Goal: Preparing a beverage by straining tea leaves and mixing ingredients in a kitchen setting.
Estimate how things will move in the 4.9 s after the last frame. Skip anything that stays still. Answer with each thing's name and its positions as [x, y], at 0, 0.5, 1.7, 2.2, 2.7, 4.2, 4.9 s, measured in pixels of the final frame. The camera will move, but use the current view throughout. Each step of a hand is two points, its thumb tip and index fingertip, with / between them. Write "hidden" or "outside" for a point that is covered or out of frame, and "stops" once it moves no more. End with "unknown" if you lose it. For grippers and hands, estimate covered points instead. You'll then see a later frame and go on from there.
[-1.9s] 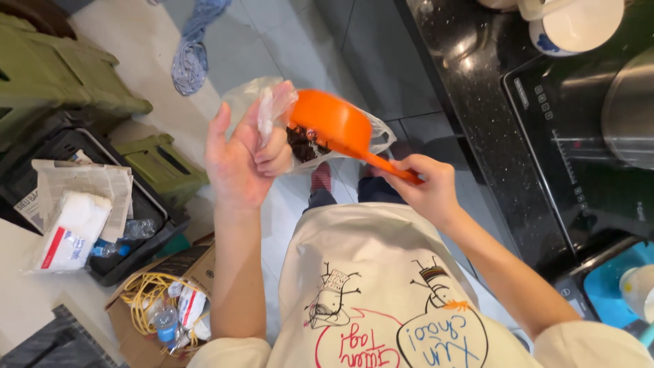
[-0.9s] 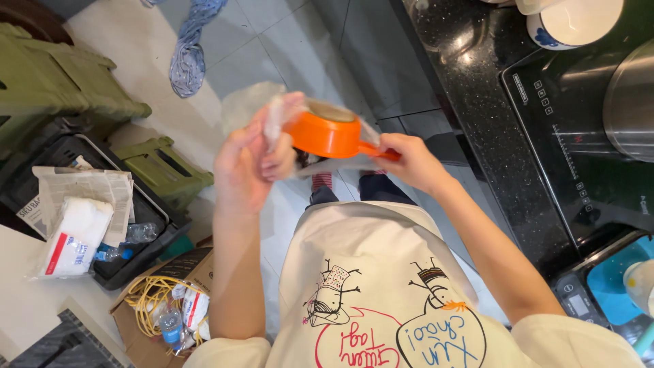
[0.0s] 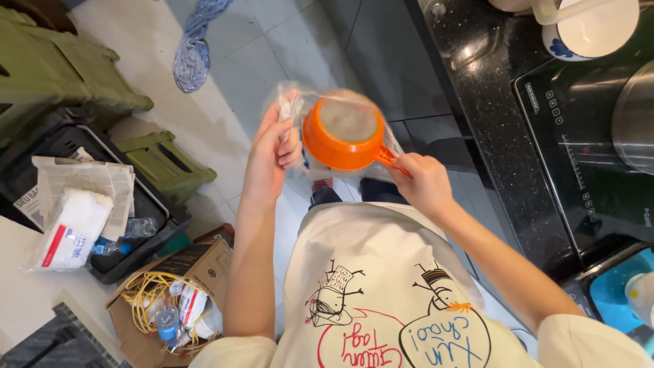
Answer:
orange mesh strainer: [345, 133] [342, 151] [362, 144] [363, 141] [355, 139] [601, 179] outside
clear plastic bag: [312, 128] [325, 139] [335, 131] [336, 126] [325, 122] [419, 145] outside
left hand: [284, 120]/[294, 92] [308, 123]/[317, 105] [318, 101]/[339, 98] [325, 112]/[343, 102] [328, 114]/[336, 109] [388, 105]/[412, 98] outside
right hand: [392, 171]/[396, 170] [379, 180]/[382, 180] [411, 180]/[407, 169] [406, 182]/[402, 172] [401, 178]/[394, 166] [573, 254]/[569, 239] outside

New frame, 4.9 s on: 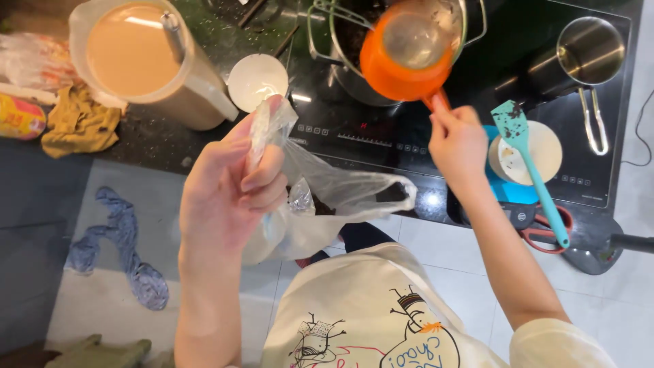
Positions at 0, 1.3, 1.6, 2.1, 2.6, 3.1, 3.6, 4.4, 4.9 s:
orange mesh strainer: [411, 55] [407, 39] [409, 40] [418, 56] [435, 63] [475, 90] [616, 121] [640, 172] [602, 137]
clear plastic bag: [307, 194] [301, 202] [298, 203] [299, 206] [299, 209] [313, 192] [338, 201] [377, 208] [365, 206]
teal silicone spatula: [528, 164] [528, 164] [528, 164] [528, 164] [528, 164] [528, 164] [528, 164] [528, 164] [533, 150]
left hand: [240, 142]/[283, 102] [232, 139]/[270, 102] [230, 140]/[267, 100] [232, 142]/[270, 104] [227, 146]/[266, 108] [239, 143]/[284, 105] [271, 149]/[315, 118] [320, 154]/[354, 131] [298, 171]/[336, 133]
right hand: [439, 111]/[442, 93] [439, 100]/[439, 80] [444, 102]/[445, 84] [453, 123]/[454, 103] [470, 133]/[443, 128] [470, 178]/[467, 157] [565, 195]/[578, 186] [579, 237]/[596, 241] [537, 201]/[558, 198]

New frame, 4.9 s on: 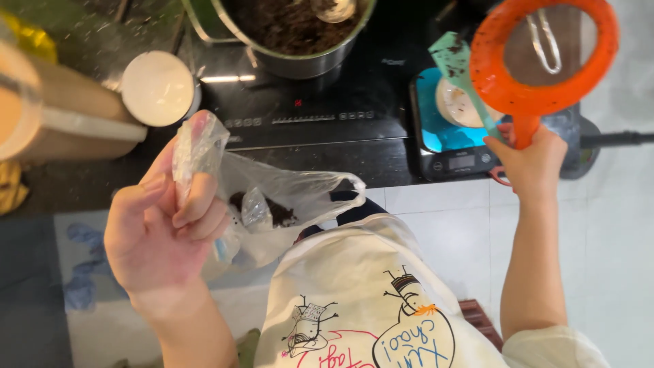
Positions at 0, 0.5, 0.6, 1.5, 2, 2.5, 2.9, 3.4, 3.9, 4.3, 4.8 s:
orange mesh strainer: [542, 56] [454, 39] [401, 58] [209, 62] [197, 94] [199, 107] [224, 107] [235, 157] [236, 133] [241, 127] [234, 138]
clear plastic bag: [261, 199] [218, 212] [208, 214] [56, 262] [177, 272] [193, 259] [115, 252] [118, 238] [158, 246] [198, 241] [201, 238]
teal silicone spatula: [468, 87] [353, 141] [324, 175] [224, 187] [245, 210] [239, 217] [228, 200] [237, 212] [247, 221] [246, 234] [245, 235]
left hand: [148, 185]/[209, 123] [96, 194]/[141, 139] [104, 188]/[144, 137] [166, 277]/[166, 279] [197, 249]/[179, 220] [182, 257]/[170, 242] [187, 279]/[54, 248] [191, 255]/[64, 230] [210, 252]/[153, 218] [188, 229]/[172, 222] [195, 224]/[163, 213]
right hand: [486, 141]/[506, 133] [420, 159]/[433, 143] [397, 173]/[404, 155] [272, 177]/[286, 158] [280, 197]/[281, 175] [296, 187]/[296, 164] [289, 183]/[285, 165] [299, 197]/[303, 188] [294, 207]/[307, 199] [299, 216]/[313, 205] [295, 216]/[307, 206]

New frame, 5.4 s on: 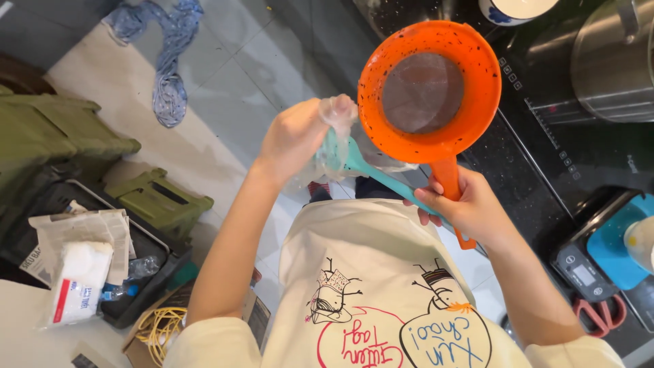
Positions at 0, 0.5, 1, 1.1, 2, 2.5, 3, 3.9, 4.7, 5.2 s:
orange mesh strainer: [429, 94] [407, 87] [412, 89] [407, 89] [365, 132] [396, 127] [456, 142] outside outside outside
clear plastic bag: [339, 143] [300, 129] [294, 150] [292, 145] [276, 113] [286, 121] [310, 133] [480, 201] [495, 222] [482, 219]
teal silicone spatula: [378, 176] [364, 166] [350, 161] [347, 160] [344, 162] [342, 162] [377, 168] outside outside outside
left hand: [328, 119]/[347, 104] [341, 157]/[316, 111] [278, 116]/[280, 115] [284, 120]/[281, 116] [294, 123]/[261, 79] [297, 122]/[243, 77] [318, 134]/[244, 80] [470, 208]/[429, 156] [504, 224]/[447, 183] [491, 230]/[409, 179]
right hand: [419, 193]/[439, 194] [408, 184]/[423, 185] [413, 184]/[432, 184] [411, 182]/[428, 183] [402, 196]/[403, 193] [403, 194]/[414, 199] [417, 223]/[431, 221] outside outside outside

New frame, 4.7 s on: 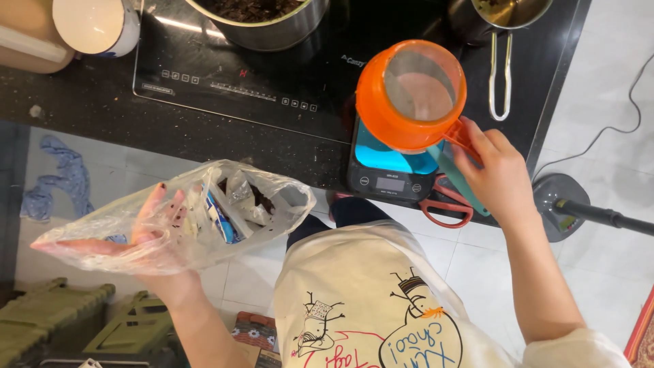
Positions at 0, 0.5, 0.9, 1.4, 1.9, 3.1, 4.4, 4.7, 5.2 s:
orange mesh strainer: [413, 98] [394, 96] [353, 61] stops
clear plastic bag: [194, 218] [173, 227] [152, 227] [138, 217] [122, 211] [95, 194] [94, 164] [87, 168] [70, 167]
teal silicone spatula: [448, 164] [400, 127] stops
steel ladle: hidden hidden outside outside hidden outside [51, 155] [34, 160] [32, 153]
left hand: [150, 234]/[82, 238] [133, 250]/[43, 261] [115, 240]/[28, 255] [122, 228]/[33, 232] [94, 232]/[20, 255] [55, 215]/outside [110, 200]/[21, 157] [109, 190]/outside [82, 200]/outside
right hand: [457, 151]/[467, 118] [447, 137]/[456, 108] [439, 104]/[449, 84] outside unknown

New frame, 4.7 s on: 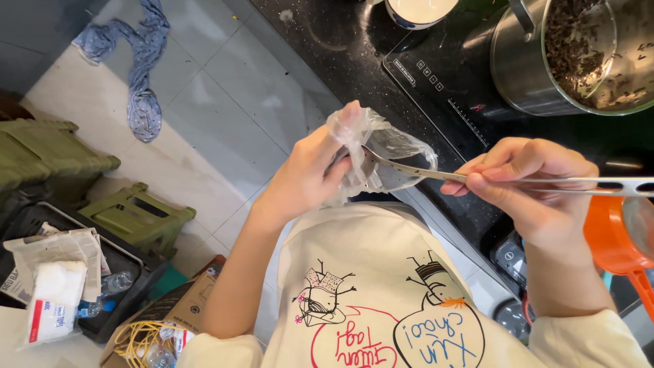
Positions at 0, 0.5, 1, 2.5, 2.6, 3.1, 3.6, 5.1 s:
clear plastic bag: [376, 153] [359, 139] [343, 123] [327, 131] [330, 131] [344, 133] [342, 128] [354, 147]
steel ladle: [450, 176] [445, 165] [386, 184] [474, 29] [466, 31] [456, 40] stops
large steel pot with tea leaves: [578, 56] [578, 56] [578, 56] [578, 56] [578, 56] [578, 56] [583, 74] hidden
left hand: [346, 165]/[352, 106] [317, 154]/[330, 89] [318, 156]/[294, 86] [290, 142]/[253, 84] [292, 142]/[253, 84] [311, 142]/[291, 90] [305, 144]/[265, 72] [331, 180]/[303, 84]
right hand: [476, 174]/[498, 193] [470, 170]/[489, 186] [419, 203]/[421, 204] [494, 39]/[503, 53] [485, 39]/[492, 51] [492, 131]/[505, 114] outside unknown

